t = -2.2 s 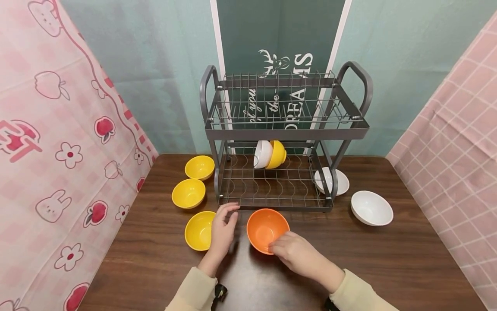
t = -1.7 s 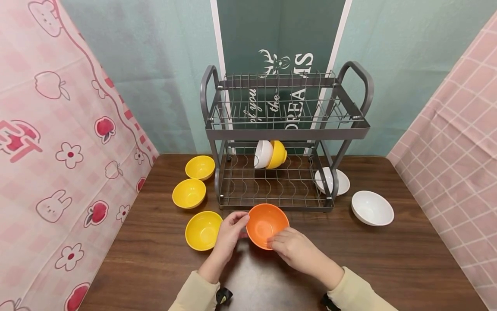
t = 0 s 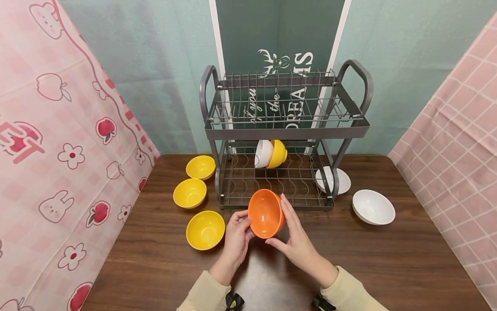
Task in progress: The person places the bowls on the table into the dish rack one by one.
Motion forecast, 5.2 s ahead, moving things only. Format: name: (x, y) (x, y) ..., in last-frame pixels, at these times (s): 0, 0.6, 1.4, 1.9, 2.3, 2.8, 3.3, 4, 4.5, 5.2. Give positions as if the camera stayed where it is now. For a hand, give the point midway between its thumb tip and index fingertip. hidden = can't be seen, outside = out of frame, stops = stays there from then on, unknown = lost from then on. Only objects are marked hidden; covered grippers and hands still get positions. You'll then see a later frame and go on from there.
orange bowl: (266, 213) (271, 212) (277, 202) (280, 199) (288, 189) (294, 180) (295, 169) (297, 159) (296, 157) (292, 157)
left hand: (256, 217) (261, 217) (266, 206) (260, 200) stops
right hand: (278, 224) (280, 222) (286, 212) (289, 207) (296, 198) (302, 187) (302, 175) (303, 162) (302, 158) (298, 158)

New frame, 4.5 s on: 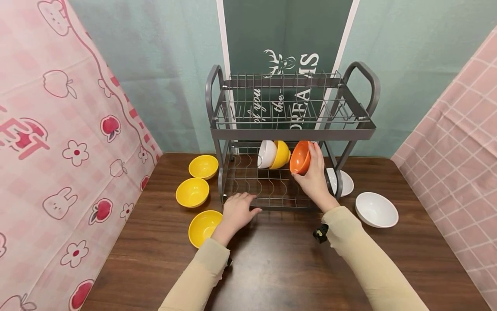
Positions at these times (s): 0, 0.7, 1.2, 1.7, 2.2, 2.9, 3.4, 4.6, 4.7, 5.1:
orange bowl: (301, 158) (296, 158) (294, 159) (293, 158) (291, 156) stops
right hand: (306, 159) (302, 159) (299, 160) (298, 158) (295, 155) (292, 154) stops

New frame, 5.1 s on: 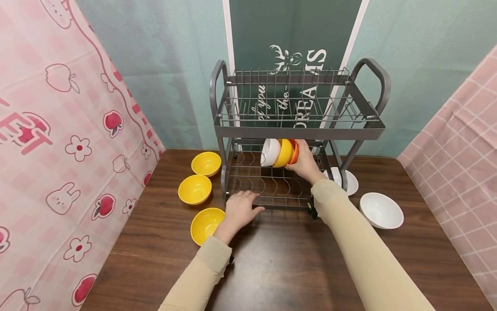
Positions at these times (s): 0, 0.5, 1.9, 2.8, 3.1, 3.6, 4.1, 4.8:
right hand: (295, 153) (296, 152) (305, 155) (332, 176) (347, 180) (367, 186) (368, 194) (368, 206)

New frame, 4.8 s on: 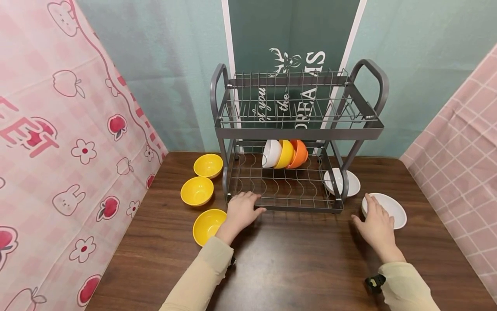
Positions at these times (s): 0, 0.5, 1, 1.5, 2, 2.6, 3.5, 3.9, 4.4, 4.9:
white bowl: (387, 210) (386, 210) (386, 212) (383, 211) (382, 210) (383, 207) (381, 192) (376, 187) (363, 184) (341, 184)
right hand: (369, 206) (370, 209) (370, 213) (373, 218) (374, 221) (376, 219) (374, 205) (367, 201) (354, 196) (336, 197)

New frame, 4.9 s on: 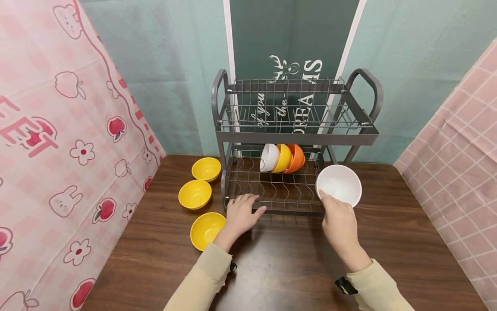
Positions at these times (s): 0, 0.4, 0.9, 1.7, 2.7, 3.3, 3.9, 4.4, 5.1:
white bowl: (339, 187) (320, 188) (300, 193) (287, 195) (282, 193) (285, 193) (287, 191) (301, 180) (317, 167)
left hand: (267, 203) (276, 201) (283, 197) (274, 196) (273, 200) (276, 198) (274, 196) (269, 202) (268, 212)
right hand: (332, 200) (315, 205) (297, 212) (288, 217) (295, 204) (295, 202) (296, 198) (310, 186) (324, 172)

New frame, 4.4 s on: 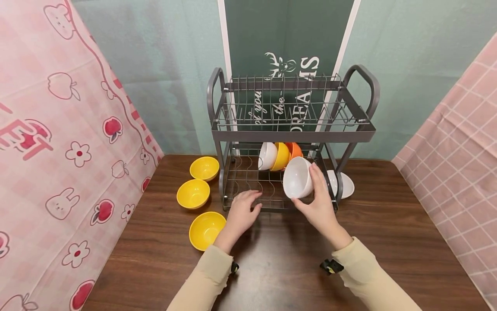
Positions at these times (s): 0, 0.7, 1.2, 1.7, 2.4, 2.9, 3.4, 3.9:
white bowl: (298, 178) (314, 165) (312, 162) (308, 159) (304, 157) stops
left hand: (267, 200) (266, 210) stops
right hand: (307, 185) (321, 169) (319, 162) (315, 158) (310, 157) (306, 155) stops

